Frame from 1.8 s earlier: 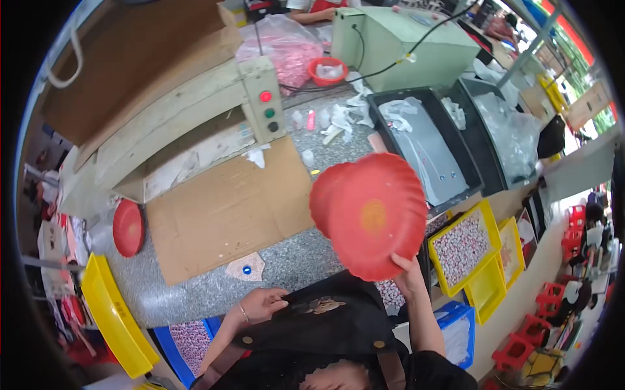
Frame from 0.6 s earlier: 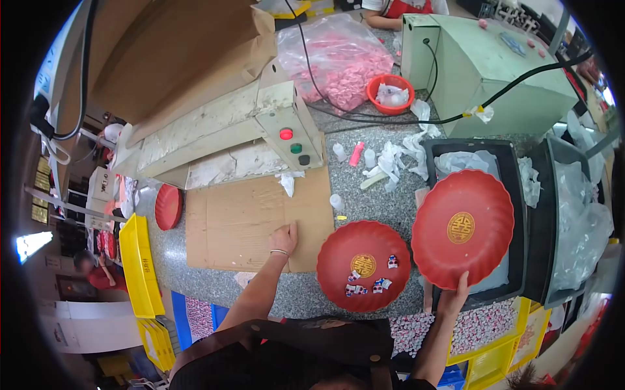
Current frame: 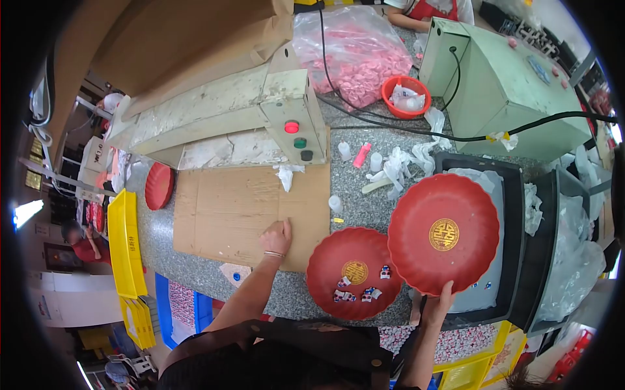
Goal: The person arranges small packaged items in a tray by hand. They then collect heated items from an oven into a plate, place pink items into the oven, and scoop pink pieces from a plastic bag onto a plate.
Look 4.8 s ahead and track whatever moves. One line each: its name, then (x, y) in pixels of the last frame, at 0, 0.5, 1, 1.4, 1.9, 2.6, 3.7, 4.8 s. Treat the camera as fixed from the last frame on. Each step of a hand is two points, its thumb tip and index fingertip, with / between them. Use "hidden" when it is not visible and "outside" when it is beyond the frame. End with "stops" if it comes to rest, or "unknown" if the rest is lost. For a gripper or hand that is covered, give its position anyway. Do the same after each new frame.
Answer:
red scalloped plate with gold emblem: (443, 234) (445, 235) (447, 234) (425, 223) (386, 123) (381, 116) (383, 98) (382, 97)
right hand: (452, 283)/(455, 265) (457, 280)/(457, 265) (459, 280)/(456, 266) (437, 277)/(447, 255) (400, 157)/(399, 155) (383, 140)/(393, 139) (385, 112)/(390, 112) (386, 109)/(394, 115)

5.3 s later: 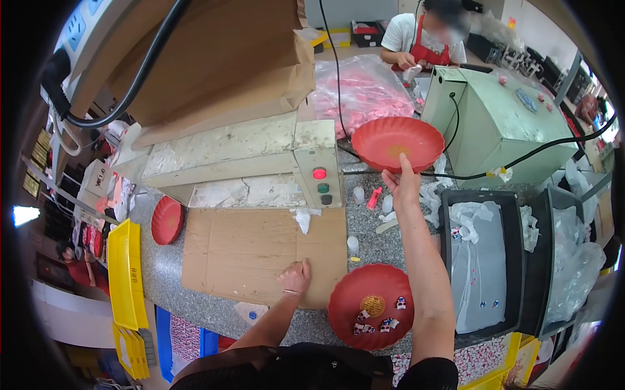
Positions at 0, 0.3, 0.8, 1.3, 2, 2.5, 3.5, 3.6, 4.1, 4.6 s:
red scalloped plate with gold emblem: (397, 145) (398, 147) (397, 149) (404, 147) (407, 131) (409, 133) (406, 131) (407, 131) (403, 127) (401, 128)
right hand: (404, 154)/(404, 156) (401, 156)/(403, 157) (402, 158)/(404, 160) (405, 158)/(411, 163) (402, 146)/(421, 148) (405, 146)/(423, 150) (405, 143)/(420, 143) (405, 143)/(419, 141) stops

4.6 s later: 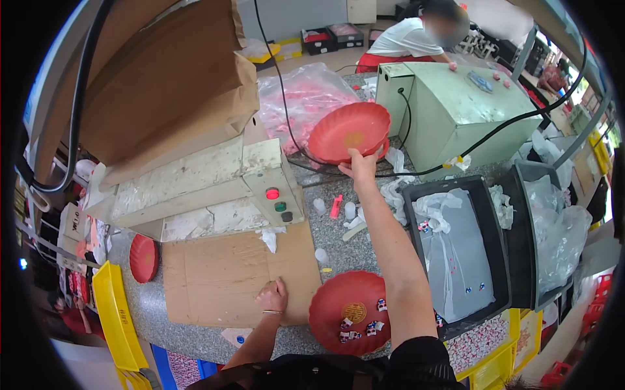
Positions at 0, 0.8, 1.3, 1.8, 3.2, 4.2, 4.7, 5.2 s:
red scalloped plate with gold emblem: (350, 134) (344, 122) (341, 119) (334, 122) (343, 134) (344, 135) (342, 131) (338, 129)
pile of pink pieces: hidden hidden (345, 90) (338, 122) (346, 136) (347, 135) (340, 133) (334, 129)
right hand: (352, 150)/(367, 147) (353, 145)/(348, 143) (345, 144)/(344, 140) (342, 146)/(340, 143) (350, 152)/(345, 152) stops

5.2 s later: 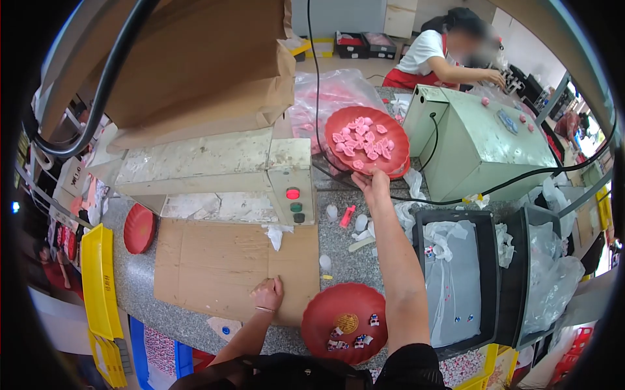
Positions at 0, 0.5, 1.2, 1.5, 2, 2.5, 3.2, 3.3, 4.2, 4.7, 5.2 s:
red scalloped plate with gold emblem: (367, 140) (363, 142) (369, 144) (368, 144) (364, 144) (367, 149) (364, 254) (362, 264) (274, 304) (259, 305) (233, 299)
pile of pink pieces: (363, 140) (361, 142) (366, 144) (365, 144) (360, 142) (362, 146) (351, 271) (348, 280) (263, 323) (242, 322) (220, 315)
left hand: (277, 278)/(274, 288) (277, 278)/(275, 287) (277, 278)/(275, 287) (277, 277)/(275, 287) (276, 277)/(274, 288) (276, 277)/(274, 288) (275, 278)/(273, 288) (276, 279)/(273, 288) (272, 340)/(274, 334) (220, 317)/(209, 306) (207, 303)/(208, 292)
right hand: (369, 169)/(365, 165) (368, 170)/(363, 166) (370, 170)/(366, 166) (369, 169)/(365, 166) (368, 171)/(365, 167) (375, 186)/(372, 180) (384, 297)/(388, 281) (382, 306)/(386, 289) (304, 339)/(309, 323) (283, 332)/(285, 325) (254, 318)/(262, 311)

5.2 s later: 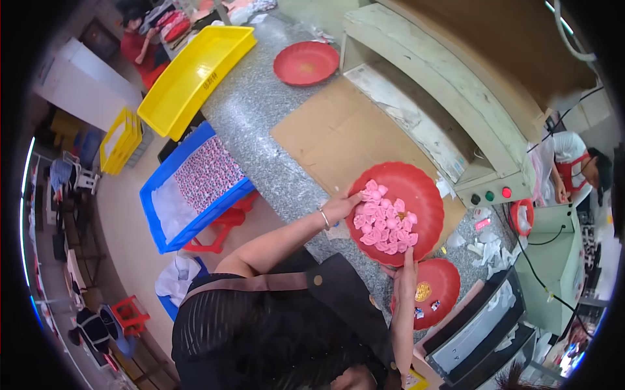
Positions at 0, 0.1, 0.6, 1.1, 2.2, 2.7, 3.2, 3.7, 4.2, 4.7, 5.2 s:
red scalloped plate with gold emblem: (394, 213) (392, 209) (416, 227) (422, 246) (394, 222) (390, 203) (404, 226) (404, 231) (407, 241) (412, 232) (400, 230)
pile of pink pieces: (386, 221) (383, 217) (405, 236) (413, 254) (403, 228) (399, 207) (411, 232) (410, 237) (415, 247) (420, 238) (411, 234)
left hand: (362, 193)/(362, 182) (361, 190)/(361, 180) (387, 208)/(389, 195) (406, 225)/(408, 206) (360, 207)/(365, 193) (353, 194)/(358, 182) (375, 204)/(379, 191) (454, 359)/(467, 349) unknown
right hand: (410, 246)/(404, 241) (407, 243)/(404, 237) (428, 263)/(429, 254) (434, 280)/(443, 273) (424, 242)/(449, 230) (415, 248)/(439, 242) (416, 259)/(428, 252) (418, 266)/(429, 256) (422, 276)/(430, 265) (425, 270)/(432, 261) (420, 263)/(427, 251)

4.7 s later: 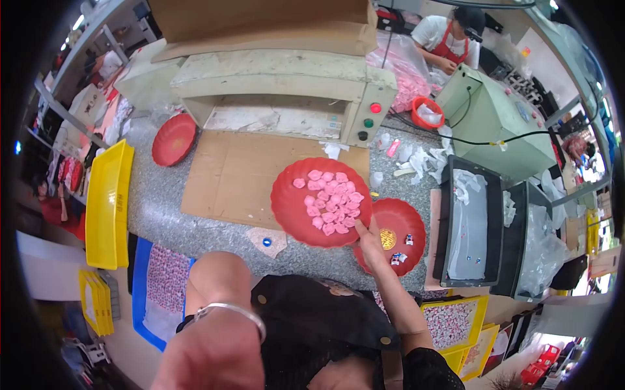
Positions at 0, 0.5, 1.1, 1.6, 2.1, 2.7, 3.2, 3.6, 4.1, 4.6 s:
red scalloped plate with gold emblem: (321, 202) (304, 208) (290, 208) (272, 208) (276, 208) (296, 202) (297, 202) (294, 205) stops
pile of pink pieces: (332, 201) (315, 204) (297, 202) (279, 200) (282, 200) (299, 197) stops
left hand: outside (266, 201)/(255, 185) (254, 210)/(249, 193) (237, 216)/(231, 200) (240, 214)/(235, 198) (226, 210)/(216, 196) (131, 367)/(132, 366) (113, 358)/(110, 359) (104, 344)/(90, 339) (137, 312)/(137, 328)
right hand: (357, 221)/(361, 209) (346, 220)/(347, 206) (331, 211)/(337, 199) (314, 210)/(320, 191) (318, 209)/(324, 194) (331, 219)/(334, 197) (332, 225)/(337, 203) (327, 227)/(332, 204) (322, 225)/(327, 204) (324, 226)/(333, 205)

